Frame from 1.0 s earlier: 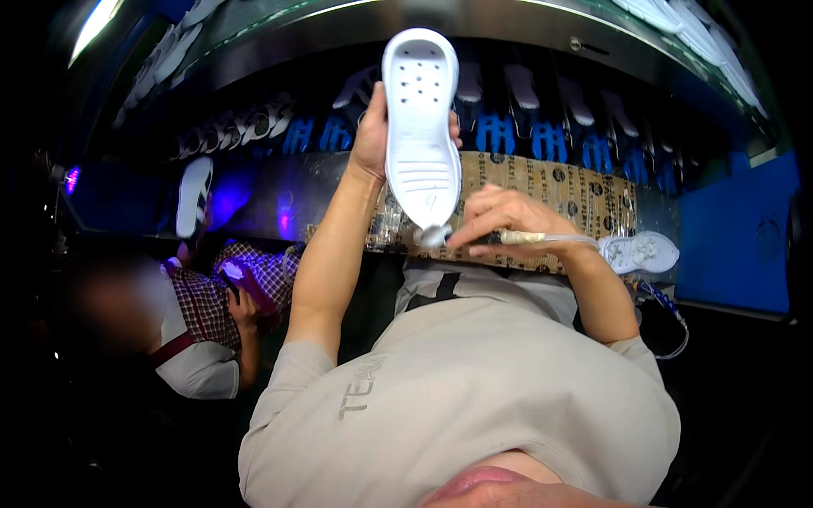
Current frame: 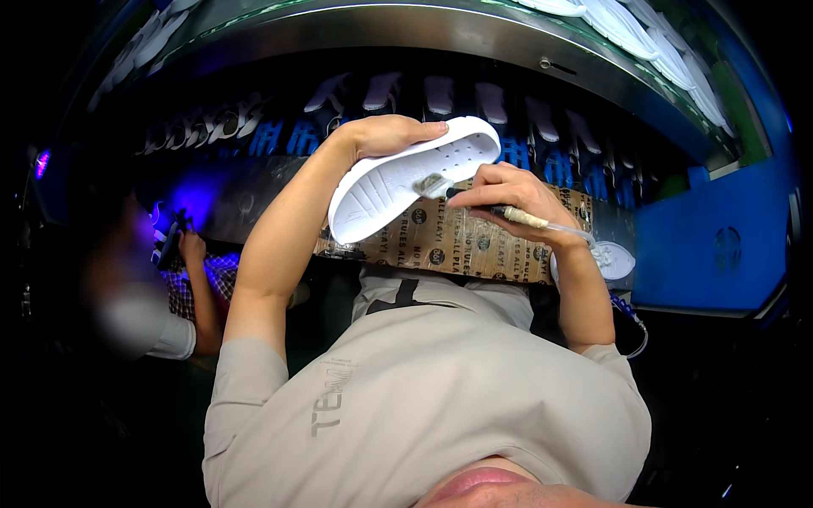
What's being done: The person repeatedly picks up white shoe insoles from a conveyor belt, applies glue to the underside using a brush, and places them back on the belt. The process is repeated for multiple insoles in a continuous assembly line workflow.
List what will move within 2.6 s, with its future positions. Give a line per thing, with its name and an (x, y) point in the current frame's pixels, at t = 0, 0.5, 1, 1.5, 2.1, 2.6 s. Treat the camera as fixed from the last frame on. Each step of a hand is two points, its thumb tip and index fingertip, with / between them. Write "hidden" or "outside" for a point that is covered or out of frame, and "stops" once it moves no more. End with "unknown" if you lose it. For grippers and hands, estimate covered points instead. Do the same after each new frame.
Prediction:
white shoe insole: (409, 177) (386, 173) outside stops
glue brush with tube: (483, 204) (506, 184) (530, 167) (482, 216) (480, 217) (506, 192)
white shoe insole: hidden hidden hidden hidden outside (280, 54)
left hand: (450, 128)/(437, 143) (423, 123)/(412, 143) outside outside outside (208, 113)/(235, 86)
right hand: (470, 222)/(454, 206) (489, 194)/(479, 179) (517, 173)/(516, 153) (477, 219)/(475, 204) (469, 218)/(468, 201) (495, 189)/(492, 178)

